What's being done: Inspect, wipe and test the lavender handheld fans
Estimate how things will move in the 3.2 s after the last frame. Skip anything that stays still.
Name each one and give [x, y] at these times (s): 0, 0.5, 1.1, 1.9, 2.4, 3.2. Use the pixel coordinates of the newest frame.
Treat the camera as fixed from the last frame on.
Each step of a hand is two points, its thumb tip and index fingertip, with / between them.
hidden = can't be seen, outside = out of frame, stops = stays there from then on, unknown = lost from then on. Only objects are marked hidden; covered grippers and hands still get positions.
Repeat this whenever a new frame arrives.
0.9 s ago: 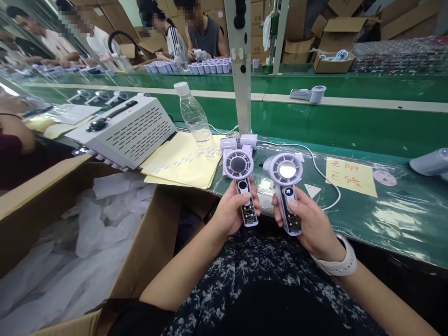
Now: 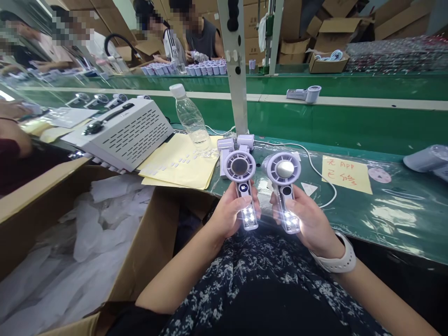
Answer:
lavender handheld fan: [243, 186] [243, 185] [246, 185] [251, 196] [256, 195] [265, 195]
lavender handheld fan: [286, 189] [284, 189] [285, 189] [292, 196] [294, 199] [296, 196]
left hand: [254, 199]/[252, 186] [258, 201]/[251, 186] [263, 200]/[252, 189] [253, 197]/[261, 190] [258, 205]/[262, 186] [264, 204]/[257, 189]
right hand: [281, 196]/[275, 194] [282, 197]/[274, 196] [288, 193]/[278, 195] [297, 187]/[284, 192] [301, 189]/[288, 188] [299, 185]/[292, 176]

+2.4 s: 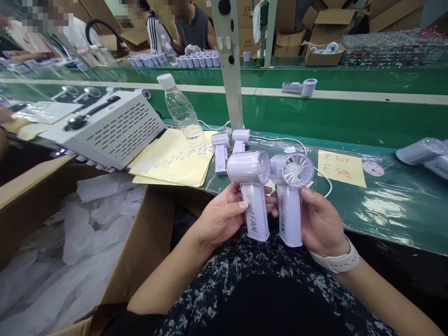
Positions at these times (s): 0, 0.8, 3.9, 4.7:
lavender handheld fan: [253, 191] [262, 191] hidden [298, 189]
lavender handheld fan: [290, 194] [293, 191] [390, 163] [390, 163]
left hand: [255, 201]/[259, 182] [261, 201]/[254, 185] [182, 159]/[184, 162] [282, 217]/[272, 220]
right hand: [298, 184]/[285, 183] [296, 180]/[289, 171] unknown

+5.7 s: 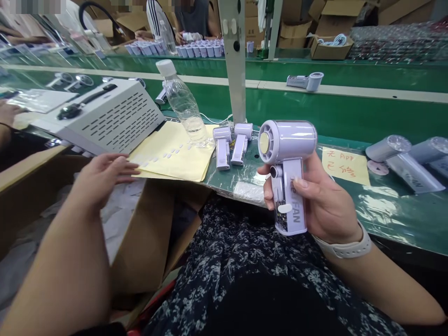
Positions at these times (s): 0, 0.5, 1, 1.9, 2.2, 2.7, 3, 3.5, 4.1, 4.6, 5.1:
lavender handheld fan: [288, 173] [287, 176] [291, 184] [250, 187] [259, 202] [267, 202] [271, 206] [269, 221] [201, 216] [185, 212] hidden
white translucent sleeve bag: hidden hidden [130, 191] [201, 189] [221, 171] [228, 171] [228, 165] [231, 183] [197, 208] [185, 212] hidden
small white sticker: [284, 208] [281, 208] [289, 208] hidden hidden [272, 219] [272, 224] [261, 224] hidden hidden hidden
right hand: [290, 177]/[286, 133] [282, 178]/[285, 135] [283, 181]/[285, 154] [261, 198]/[254, 180] [254, 195]/[252, 203] [274, 204]/[257, 205] [279, 212]/[255, 200] [279, 208]/[255, 218] [253, 263]/[232, 236] [257, 237]/[242, 221] [280, 188]/[287, 195]

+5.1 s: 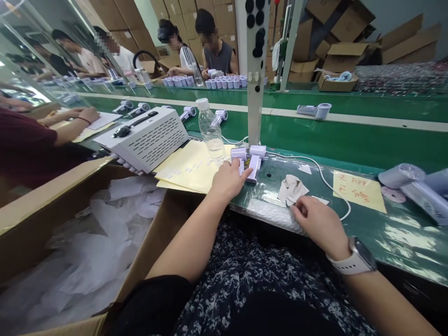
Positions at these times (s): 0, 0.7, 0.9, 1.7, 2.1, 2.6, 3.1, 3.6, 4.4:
lavender handheld fan: [239, 161] [267, 170] [267, 171] [269, 165] [260, 170] [245, 175] [256, 182] hidden [272, 215]
lavender handheld fan: [255, 161] [281, 180] [281, 182] [290, 152] [281, 160] [264, 166] [271, 168] [250, 148] [290, 222]
white charging cable: [330, 187] [336, 186] [335, 185] [325, 185] [317, 189] [312, 193] [311, 193] [311, 186] [277, 156]
off-white wiping cloth: [292, 189] [292, 189] [292, 189] [292, 189] [292, 189] [292, 189] [292, 189] [292, 189] [278, 180]
left hand: [249, 167]/[239, 164] [257, 194]/[260, 181] [266, 199]/[263, 182] [220, 158]/[263, 171] [225, 165]/[262, 179] [214, 167]/[252, 181] [219, 186]/[256, 189] [164, 183]/[219, 174] [254, 194]/[278, 231]
right hand: [293, 206]/[299, 214] [294, 205]/[293, 209] [297, 206]/[293, 209] [278, 214]/[284, 232] [273, 215]/[274, 231] [275, 218]/[272, 232] [274, 207]/[273, 225] [266, 200]/[273, 213] [290, 187]/[288, 190]

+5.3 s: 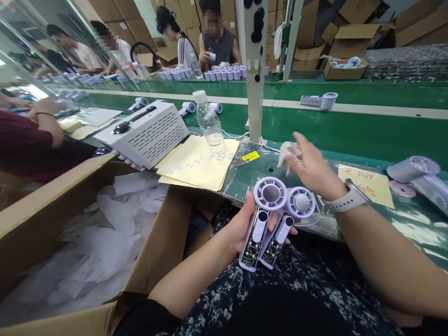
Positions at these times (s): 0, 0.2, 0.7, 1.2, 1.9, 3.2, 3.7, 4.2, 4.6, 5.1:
lavender handheld fan: [262, 217] [256, 212] [246, 184] [260, 190] [258, 191] [260, 193] [273, 196] [268, 197] [280, 199] [278, 199]
lavender handheld fan: [288, 222] [275, 198] [322, 186] [303, 196] [303, 194] [306, 195] [306, 198] [312, 204] [315, 201] [311, 200]
left hand: [247, 191]/[271, 231] [254, 217]/[270, 218] [264, 202]/[260, 179] [274, 214]/[270, 188] [270, 203]/[268, 189] [267, 194]/[263, 190] [270, 198]/[268, 189] [268, 191]/[276, 196] [280, 208]/[276, 190] [275, 205]/[273, 194]

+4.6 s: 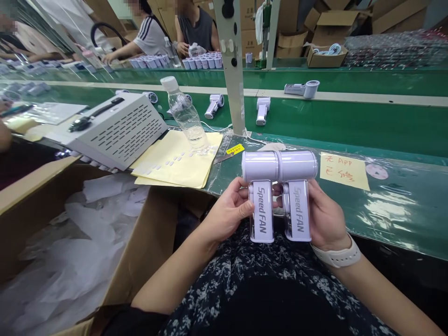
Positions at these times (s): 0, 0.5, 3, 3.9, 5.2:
lavender handheld fan: [260, 192] [259, 192] [250, 234] [246, 191] [249, 205]
lavender handheld fan: [297, 191] [293, 190] [405, 169] hidden hidden
off-white wiping cloth: [273, 147] [273, 147] [273, 147] [271, 211] [243, 218]
left hand: [260, 203]/[257, 183] [254, 200]/[255, 187] [250, 229]/[263, 219] [236, 176]/[257, 190] [241, 186]/[253, 205]
right hand: [303, 178]/[289, 169] [293, 179]/[284, 169] [393, 161]/[386, 152] [275, 191]/[270, 193] [251, 220]/[238, 220]

